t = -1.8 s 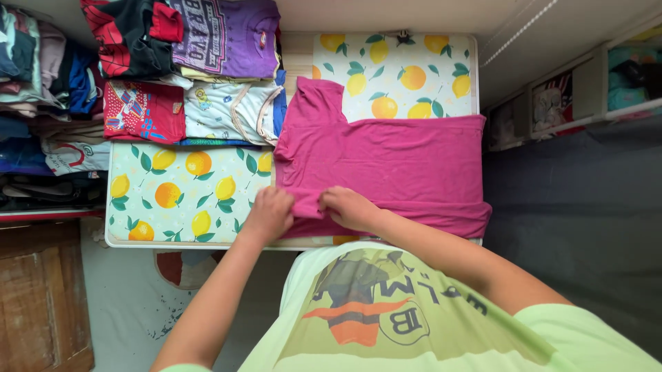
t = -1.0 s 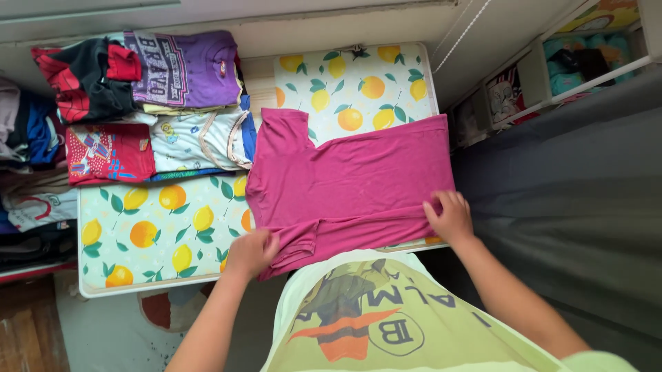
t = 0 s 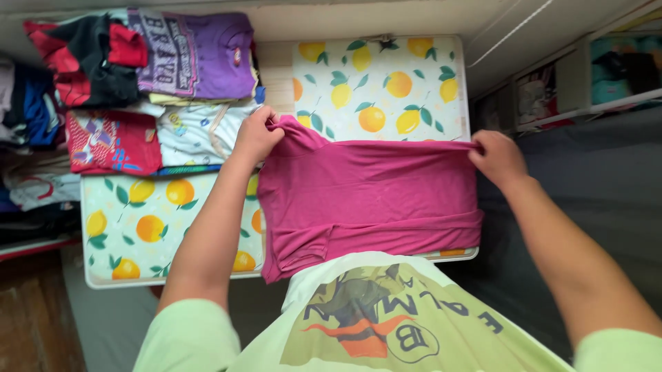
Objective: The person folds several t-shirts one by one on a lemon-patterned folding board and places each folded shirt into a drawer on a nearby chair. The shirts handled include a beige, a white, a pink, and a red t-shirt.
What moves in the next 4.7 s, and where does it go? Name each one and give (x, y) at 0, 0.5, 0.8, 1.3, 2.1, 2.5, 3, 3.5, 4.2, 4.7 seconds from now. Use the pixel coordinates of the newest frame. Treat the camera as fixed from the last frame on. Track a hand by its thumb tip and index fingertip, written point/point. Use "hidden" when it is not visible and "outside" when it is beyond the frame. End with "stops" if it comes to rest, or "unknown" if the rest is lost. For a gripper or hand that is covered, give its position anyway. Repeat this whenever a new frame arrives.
pink t-shirt: (372, 198) (375, 227) (371, 239) (378, 233) (341, 231) (342, 227) (361, 236) (397, 226) (398, 215) (398, 224)
left hand: (278, 130)/(274, 124) (283, 257)/(289, 238) (301, 272)/(309, 245) (286, 233)/(275, 212) (251, 234)/(226, 226) (257, 235)/(240, 235) (297, 223)/(274, 202) (367, 239)/(370, 227) (353, 214)/(349, 194) (348, 203)/(341, 191)
right hand: (472, 151)/(476, 145) (488, 216)/(490, 211) (424, 219)/(426, 204) (329, 227)/(329, 216) (440, 235)/(454, 215) (417, 243)/(424, 221) (393, 252)/(399, 227) (446, 233)/(459, 221) (469, 169)/(470, 164) (445, 247)/(448, 236)

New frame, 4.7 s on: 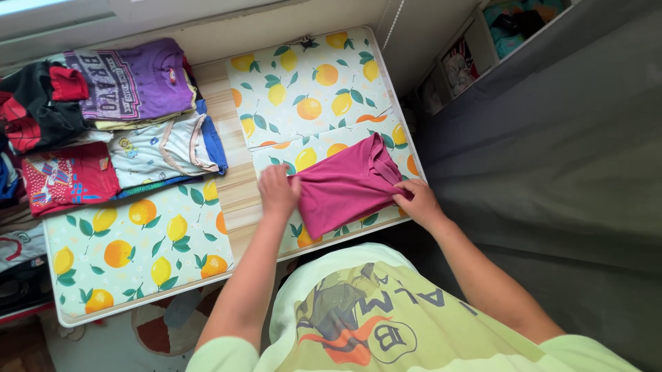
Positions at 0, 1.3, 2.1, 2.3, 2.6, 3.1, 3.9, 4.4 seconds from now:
pink t-shirt: (346, 186) (339, 189) (323, 171) (315, 169) (329, 186) (332, 190) (313, 204) (259, 301)
left hand: (297, 177)/(287, 167) (320, 198)/(297, 179) (311, 195)/(294, 174) (307, 208)/(288, 189) (345, 234)/(333, 222) (302, 169)/(283, 167) (288, 215)/(283, 211) (247, 328)/(243, 324)
right hand: (394, 197)/(396, 188) (354, 176)/(360, 148) (360, 184)/(358, 159) (369, 199)/(367, 178) (366, 214)/(368, 194) (363, 163)/(370, 154) (326, 178)/(319, 166) (265, 273)/(258, 258)

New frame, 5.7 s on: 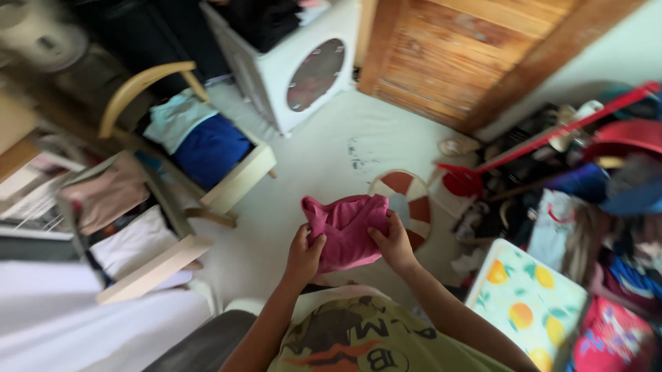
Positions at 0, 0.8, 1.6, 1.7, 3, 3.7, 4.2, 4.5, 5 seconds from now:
pink t-shirt: (346, 231) (269, 184) (179, 202) (173, 204) (114, 244) (141, 233) (142, 233) (113, 246) (134, 243)
left hand: (323, 236)/(317, 226) (251, 198)/(242, 193) (187, 224)/(181, 229) (183, 226)/(178, 231) (117, 265)/(105, 284) (131, 255)/(116, 263) (128, 254)/(116, 262) (173, 220)/(163, 223) (188, 221)/(188, 223)
right hand: (370, 230)/(377, 213) (283, 168)/(285, 152) (185, 177)/(167, 165) (176, 179)/(158, 169) (93, 234)/(67, 236) (118, 237)/(100, 254) (121, 241)/(102, 255) (147, 215)/(138, 218) (167, 209)/(167, 216)

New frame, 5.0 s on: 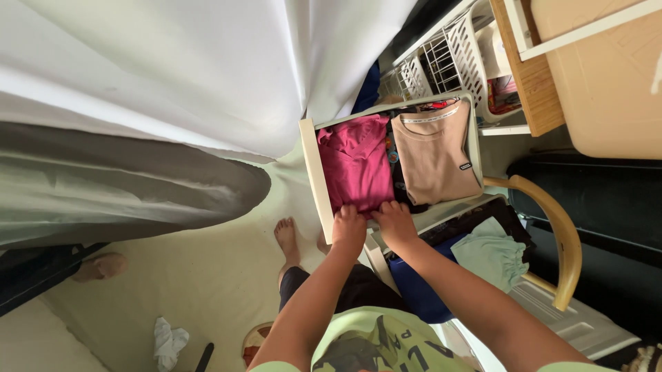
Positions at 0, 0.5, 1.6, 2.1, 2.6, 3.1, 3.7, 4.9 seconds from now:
pink t-shirt: (356, 167) (373, 173) stops
left hand: (357, 226)/(355, 222) (349, 253)/(355, 235) outside outside outside outside outside outside
right hand: (380, 222)/(372, 213) (375, 242)/(365, 223) outside outside outside outside outside outside

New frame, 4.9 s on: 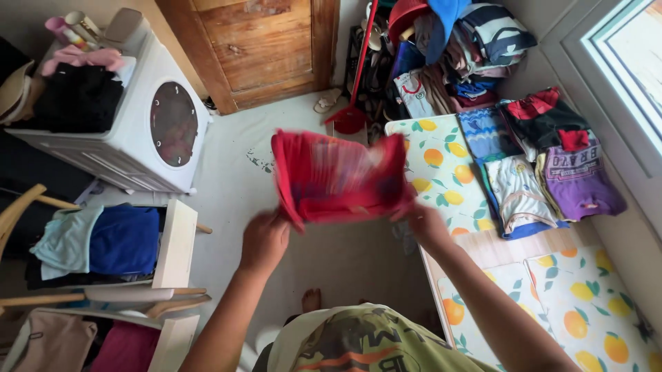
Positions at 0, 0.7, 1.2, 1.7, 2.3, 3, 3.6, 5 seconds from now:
red printed t-shirt: (339, 178) (329, 175) (350, 193) (348, 252) (346, 261) (352, 251) (350, 264) (384, 294)
left hand: (286, 222)/(289, 214) (285, 227)/(287, 219) (256, 196)/(259, 181) (284, 236)/(284, 240) (290, 247)/(290, 251) (291, 224)/(290, 226) (296, 242)/(297, 246) (362, 250)/(363, 249)
right hand: (415, 217)/(399, 215) (395, 204)/(392, 203) (442, 174)/(441, 162) (413, 222)/(403, 221) (402, 247)/(396, 239) (410, 230)/(404, 224) (413, 249)/(406, 248) (451, 333)/(449, 324)

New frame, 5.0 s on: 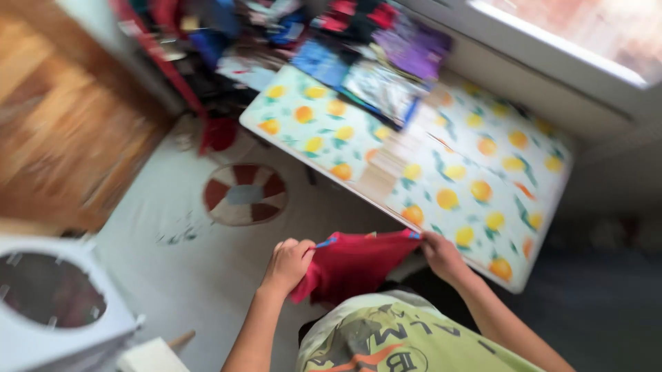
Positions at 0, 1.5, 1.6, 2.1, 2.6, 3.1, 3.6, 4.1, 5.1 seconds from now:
red printed t-shirt: (357, 263) (506, 174) (497, 179) (458, 178) (450, 193) (463, 177) (464, 177) (464, 177) (467, 181)
left hand: (311, 251)/(312, 248) (440, 187)/(438, 190) (416, 186)/(416, 190) (391, 171)/(388, 165) (441, 123)/(444, 117) (451, 134)/(451, 119) (439, 151)/(437, 130) (442, 147)/(438, 124) (388, 207)/(396, 196)
right hand: (423, 242)/(417, 236) (497, 112)/(494, 108) (470, 115)/(469, 105) (501, 212)/(507, 196) (490, 232)/(500, 218) (498, 209)/(505, 198) (571, 179)/(597, 172) (511, 177)/(537, 169) (520, 253)/(522, 244)

